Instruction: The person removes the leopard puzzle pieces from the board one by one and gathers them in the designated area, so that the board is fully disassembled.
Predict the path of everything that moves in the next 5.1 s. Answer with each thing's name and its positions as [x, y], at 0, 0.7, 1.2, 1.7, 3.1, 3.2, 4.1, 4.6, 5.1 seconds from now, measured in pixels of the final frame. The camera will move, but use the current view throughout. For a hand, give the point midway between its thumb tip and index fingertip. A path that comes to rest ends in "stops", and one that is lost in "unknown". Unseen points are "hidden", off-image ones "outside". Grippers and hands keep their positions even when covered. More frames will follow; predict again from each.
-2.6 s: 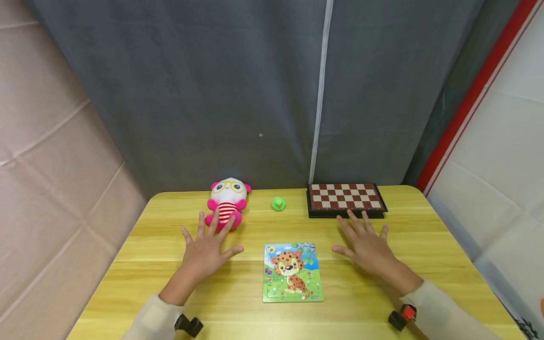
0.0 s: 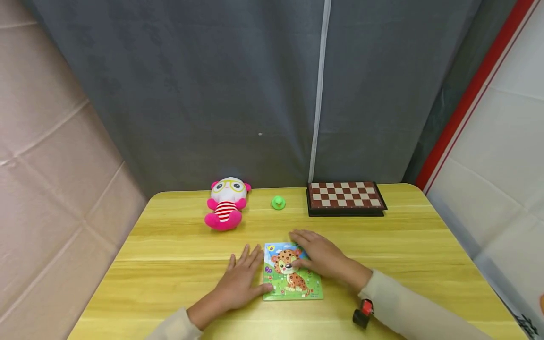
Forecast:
puzzle piece with yellow bee and leopard ear: [274, 251] [274, 251] [272, 251] [272, 251] [273, 252] [273, 252] [274, 250] [278, 247] [286, 242]
right hand: [290, 251] [275, 255] [271, 256] [271, 258] [273, 253] [272, 253] [272, 249] [276, 245] [283, 239]

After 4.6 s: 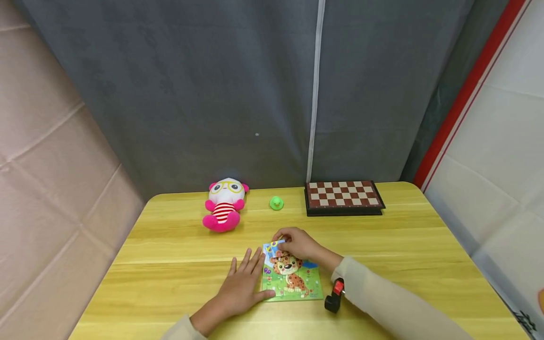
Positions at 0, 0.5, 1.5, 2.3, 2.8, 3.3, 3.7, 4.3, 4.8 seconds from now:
puzzle piece with yellow bee and leopard ear: [277, 247] [285, 242] [315, 235] [324, 232] stops
right hand: [275, 246] [282, 240] [313, 230] [323, 228] stops

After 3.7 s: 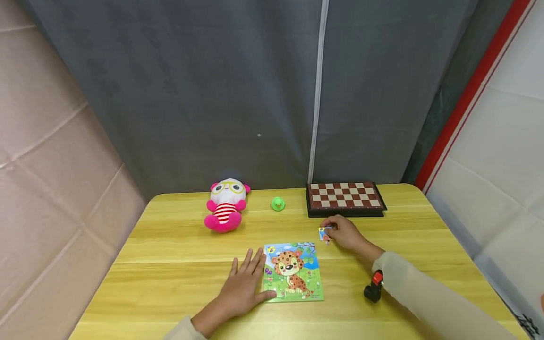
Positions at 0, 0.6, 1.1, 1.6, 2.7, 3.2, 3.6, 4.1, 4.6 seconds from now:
right hand: [325, 230] [325, 229] [324, 229] [322, 230] [293, 248] [284, 255] [280, 258] stops

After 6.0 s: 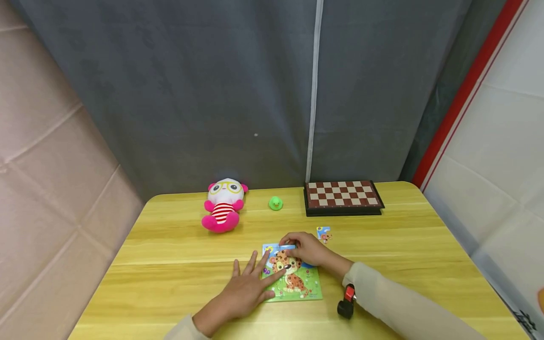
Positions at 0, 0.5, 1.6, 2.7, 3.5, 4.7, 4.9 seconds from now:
puzzle piece with spotted leopard forehead: [287, 252] [287, 252] [290, 251] [321, 239] [342, 231] stops
right hand: [281, 251] [282, 250] [285, 246] [319, 233] [340, 227] stops

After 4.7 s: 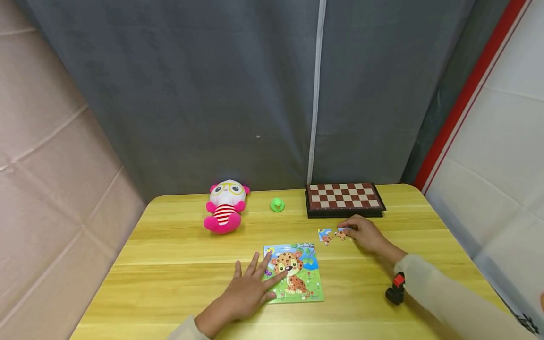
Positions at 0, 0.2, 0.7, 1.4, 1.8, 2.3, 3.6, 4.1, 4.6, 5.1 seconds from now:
right hand: [342, 230] [342, 230] [342, 230] [342, 229] [339, 229] [332, 234] [301, 257] [297, 261] [298, 263] [297, 256]

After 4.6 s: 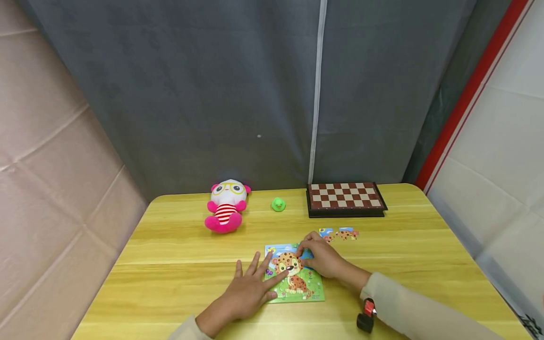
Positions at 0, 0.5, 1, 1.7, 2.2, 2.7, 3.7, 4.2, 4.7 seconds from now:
puzzle piece with blue sky and green leaves: [306, 254] [305, 251] [307, 251] [308, 251] [313, 248] [327, 245] [359, 237] [369, 233] [372, 232]
right hand: [299, 263] [298, 256] [301, 253] [303, 251] [310, 246] [324, 240] [354, 232] [367, 229] [370, 227]

